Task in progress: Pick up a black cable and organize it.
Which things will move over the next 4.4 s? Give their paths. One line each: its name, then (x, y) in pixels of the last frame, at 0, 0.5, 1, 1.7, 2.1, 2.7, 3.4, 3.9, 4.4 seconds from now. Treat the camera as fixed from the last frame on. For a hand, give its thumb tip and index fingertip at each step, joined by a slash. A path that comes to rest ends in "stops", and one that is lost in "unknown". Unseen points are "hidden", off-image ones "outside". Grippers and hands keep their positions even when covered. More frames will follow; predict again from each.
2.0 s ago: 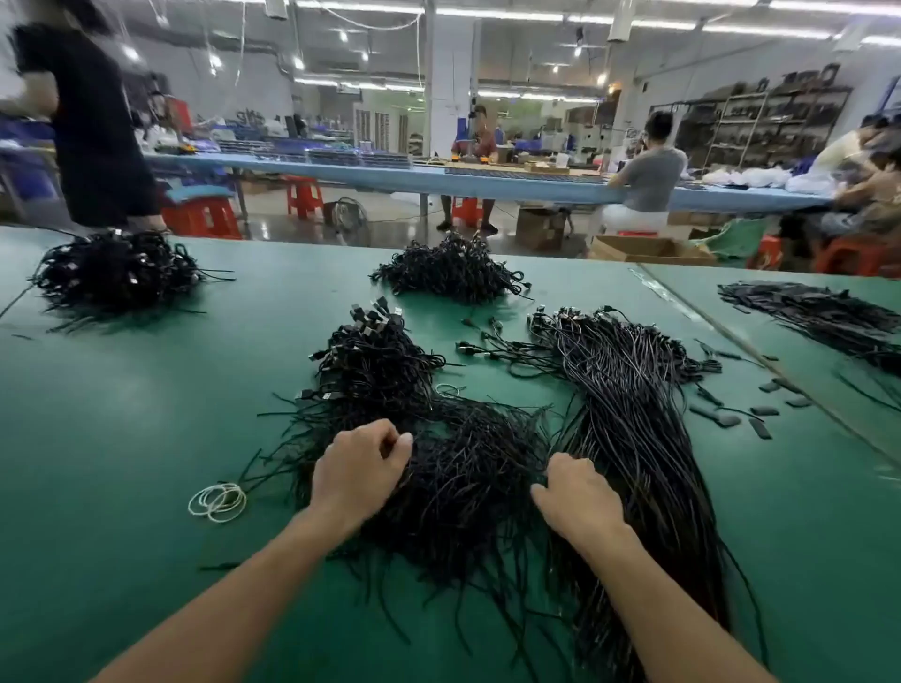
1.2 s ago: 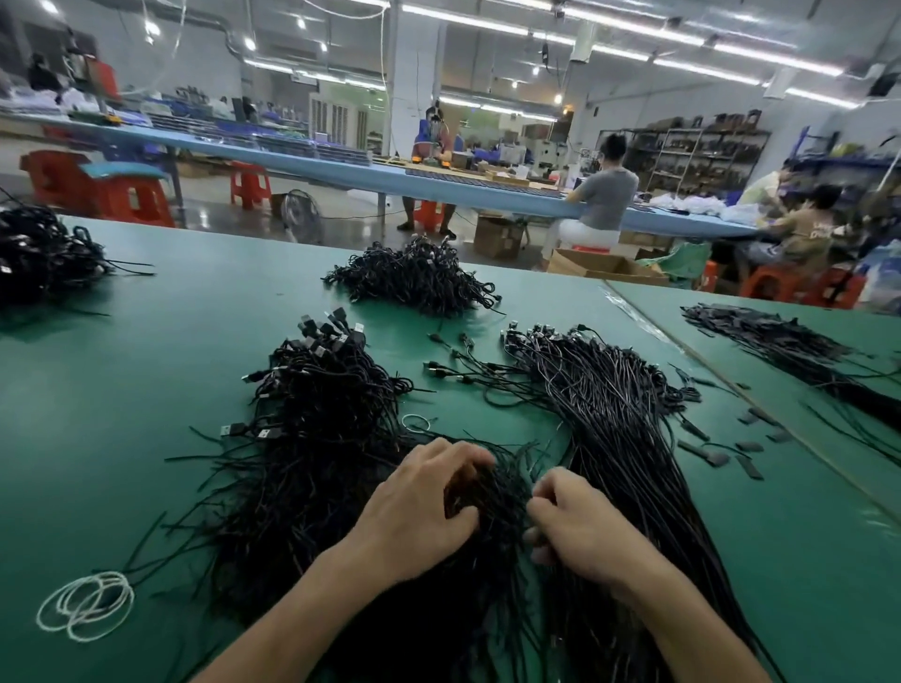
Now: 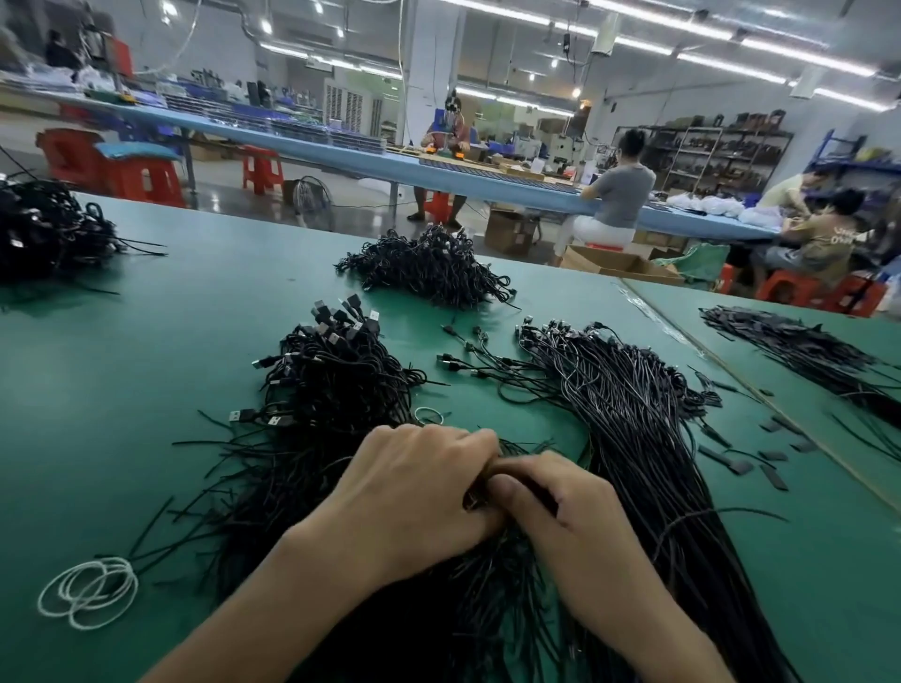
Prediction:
black USB cable: (500, 479) (505, 428) (480, 476) (489, 471) (423, 447) (437, 451) (483, 497) (472, 484) (439, 441)
left hand: (517, 491)/(479, 468) (479, 439)/(420, 474) (510, 426)/(495, 508) (511, 424)/(490, 519) (419, 357)/(477, 365) (479, 387)/(462, 458) (513, 435)/(494, 531) (490, 415)/(486, 492) (447, 384)/(456, 461)
right hand: (487, 476)/(475, 477) (539, 482)/(521, 472) (475, 469)/(467, 502) (513, 448)/(514, 461) (456, 497)/(441, 518) (515, 439)/(494, 455) (495, 483)/(514, 470) (488, 460)/(490, 448) (509, 462)/(509, 481)

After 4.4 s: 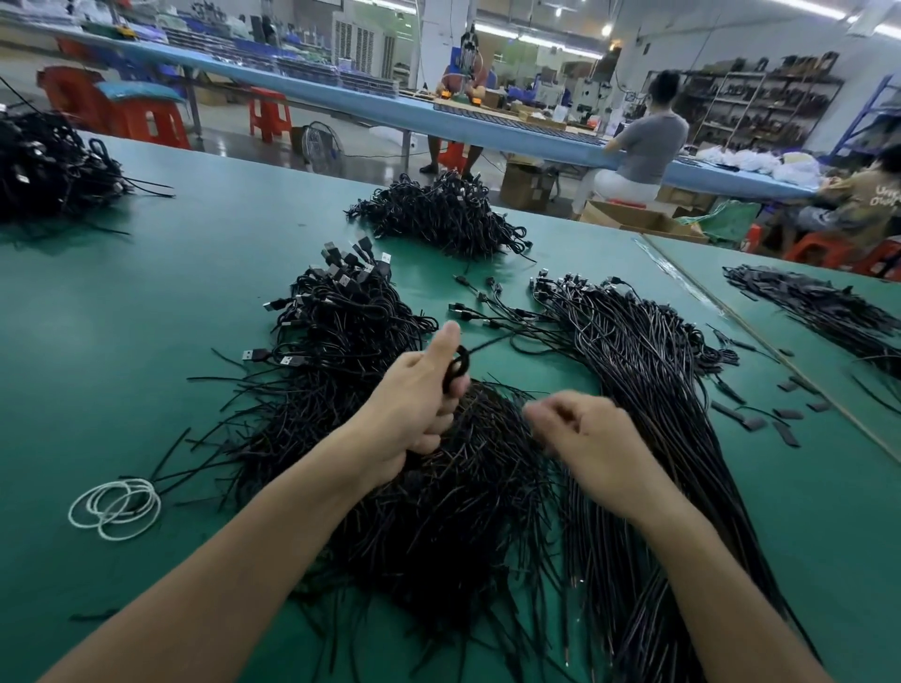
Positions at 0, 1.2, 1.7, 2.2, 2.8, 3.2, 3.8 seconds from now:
black USB cable: (450, 377) (479, 373) (466, 443) (492, 454) (489, 452) (488, 421) (521, 385)
left hand: (460, 322)/(467, 397) (475, 316)/(524, 351) (500, 389)/(480, 437) (506, 508)/(522, 487) (522, 481)/(505, 494) (503, 409)/(519, 405) (493, 359)/(519, 325)
right hand: (521, 403)/(519, 423) (490, 392)/(496, 387) (482, 432)/(484, 428) (498, 452)/(505, 450) (489, 437)/(483, 443) (515, 394)/(531, 388) (526, 402)/(554, 389)

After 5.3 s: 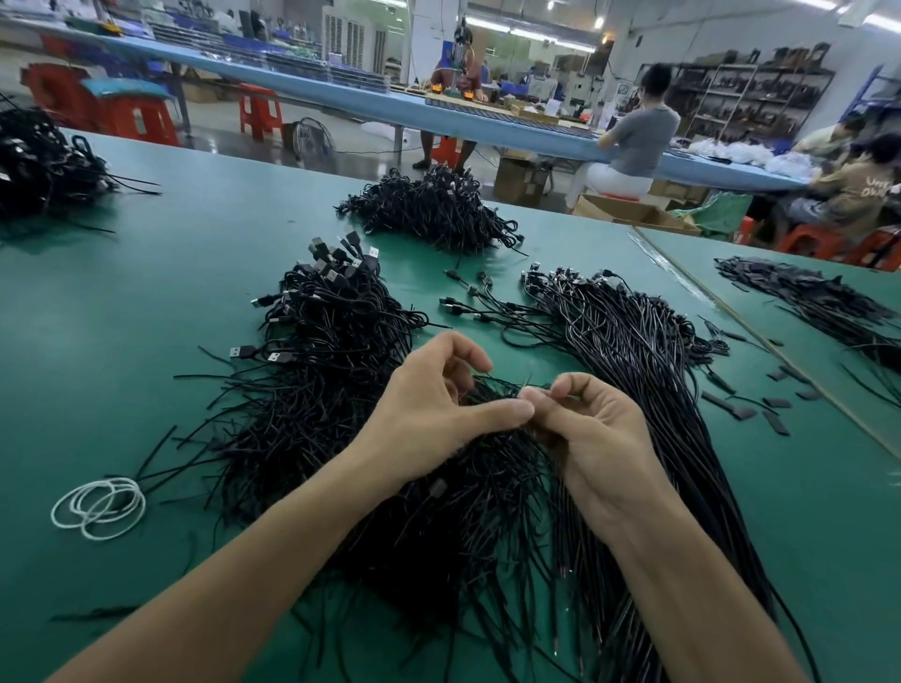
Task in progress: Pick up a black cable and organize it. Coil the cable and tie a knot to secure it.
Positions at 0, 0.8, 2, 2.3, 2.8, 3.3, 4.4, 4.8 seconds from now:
black USB cable: (504, 411) (479, 399) (435, 308) stops
black USB cable: hidden hidden (595, 422) (552, 382) (573, 362) (519, 338) (515, 409) (481, 399)
left hand: (530, 408)/(491, 376) (489, 380)/(495, 375) (464, 376)/(474, 352) (560, 406)/(584, 358) (566, 336)/(522, 371) (501, 325)/(458, 367) (518, 369)/(535, 424) (517, 335)/(556, 399)
right hand: (523, 395)/(552, 390) (493, 400)/(513, 397) (608, 423)/(596, 420) (553, 384)/(533, 398) (625, 364)/(653, 415) (593, 431)/(609, 394) (517, 402)/(516, 418) (516, 382)/(491, 419)

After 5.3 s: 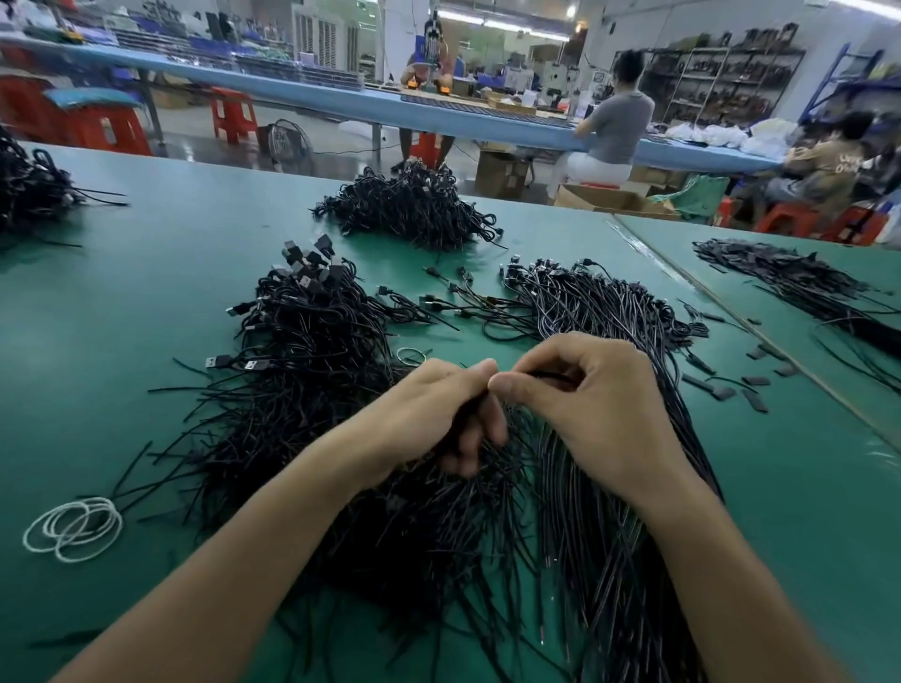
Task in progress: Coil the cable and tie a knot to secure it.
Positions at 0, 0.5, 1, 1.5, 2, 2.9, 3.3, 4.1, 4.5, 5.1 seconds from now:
black USB cable: (472, 408) (451, 378) (468, 424) (472, 415) (464, 420) (426, 360) (488, 395) (459, 365) (452, 432) (458, 460)
left hand: (494, 354)/(499, 436) (452, 316)/(484, 313) (502, 371)/(500, 454) (502, 366)/(446, 416) (488, 342)/(542, 420) (406, 295)/(447, 391) (488, 360)/(508, 403) (447, 301)/(474, 392) (491, 369)/(462, 432) (501, 499)/(484, 481)
right hand: (488, 376)/(505, 385) (461, 416)/(458, 441) (485, 409)/(515, 394) (495, 401)/(478, 381) (483, 372)/(469, 358) (497, 413)/(497, 403) (524, 342)/(524, 334) (475, 400)/(475, 389) (467, 420)/(470, 421) (472, 439)/(462, 442)

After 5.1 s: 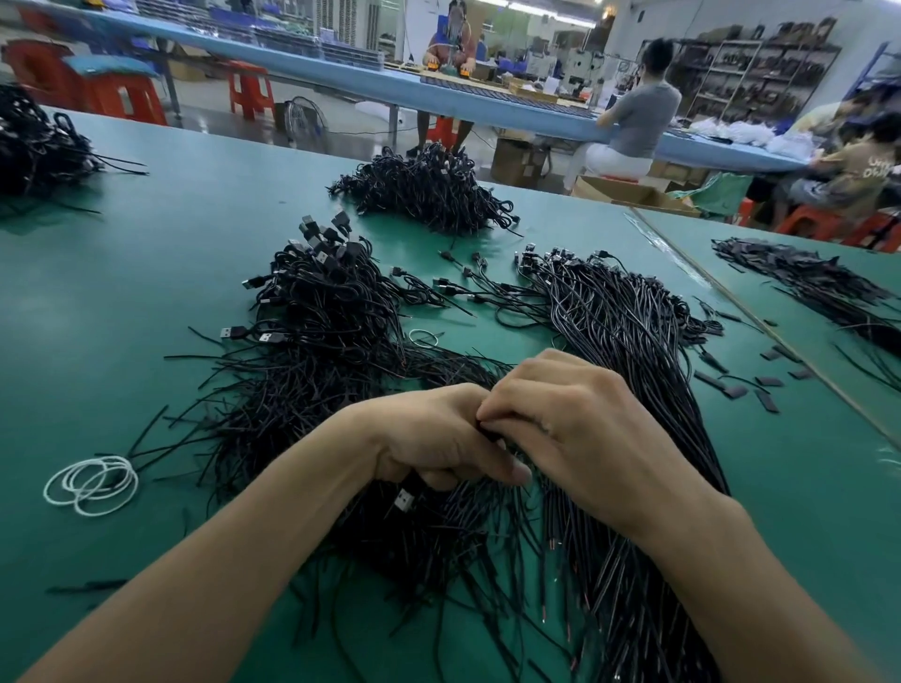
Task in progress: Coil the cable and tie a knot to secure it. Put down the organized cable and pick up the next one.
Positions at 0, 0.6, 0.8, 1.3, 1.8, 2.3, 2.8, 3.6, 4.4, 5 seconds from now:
black USB cable: (472, 439) (502, 383) (537, 339) (510, 342) (522, 355) (526, 377) (532, 397) (523, 372) (408, 278) (409, 288)
left hand: (512, 481)/(497, 461) (515, 371)/(537, 369) (539, 360)/(551, 330) (488, 336)/(532, 301) (544, 379)/(504, 357) (522, 335)/(505, 336) (542, 385)/(504, 392) (509, 371)/(534, 364) (426, 318)/(428, 284) (554, 408)/(581, 389)
right hand: (488, 419)/(477, 421) (536, 338)/(566, 340) (553, 323)/(583, 326) (517, 377)/(546, 369) (542, 339)/(575, 345) (512, 382)/(548, 368) (529, 355)/(567, 358) (535, 372)/(563, 372) (577, 425)/(589, 397) (593, 413)/(586, 418)

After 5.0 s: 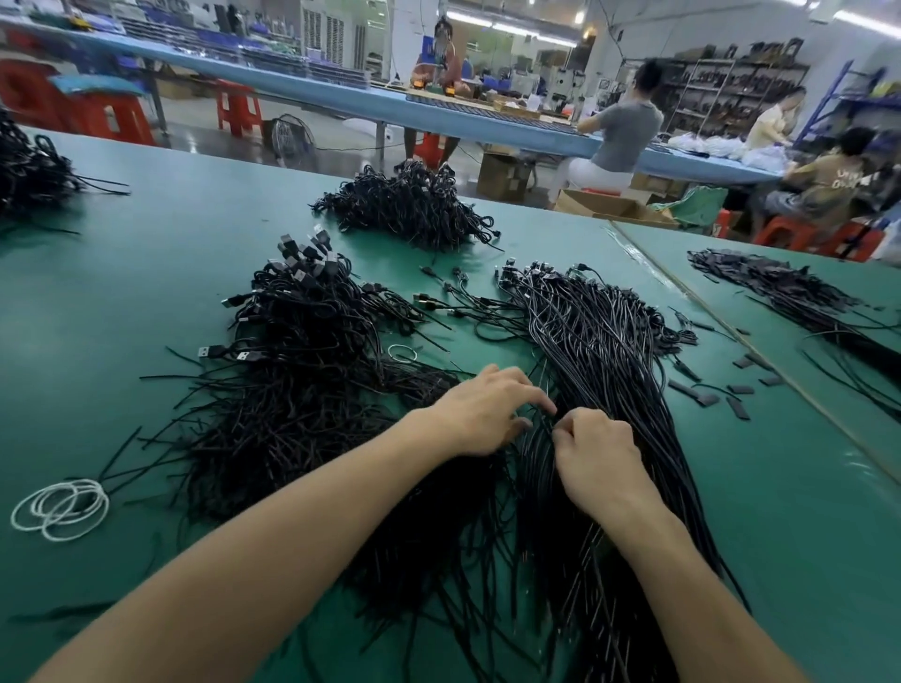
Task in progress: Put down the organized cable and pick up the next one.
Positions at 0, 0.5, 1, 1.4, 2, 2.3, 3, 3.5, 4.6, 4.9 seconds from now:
black USB cable: (555, 420) (530, 393) (459, 336) (484, 352) (452, 356) (445, 370) (444, 399) (457, 408) (427, 389) (452, 401)
left hand: (528, 420)/(555, 401) (528, 403)/(547, 388) (389, 243)/(355, 287) (467, 339)/(434, 353) (410, 291)/(393, 327) (441, 326)/(402, 366) (482, 327)/(481, 392) (483, 361)/(474, 440) (458, 307)/(477, 356) (476, 366)/(478, 405)
right hand: (565, 425)/(559, 429) (514, 399)/(530, 439) (598, 398)/(611, 442) (466, 430)/(491, 324) (533, 393)/(556, 438) (516, 432)/(518, 412) (461, 395)/(456, 438) (492, 365)/(499, 388) (471, 390)/(461, 420) (449, 438)/(456, 469)

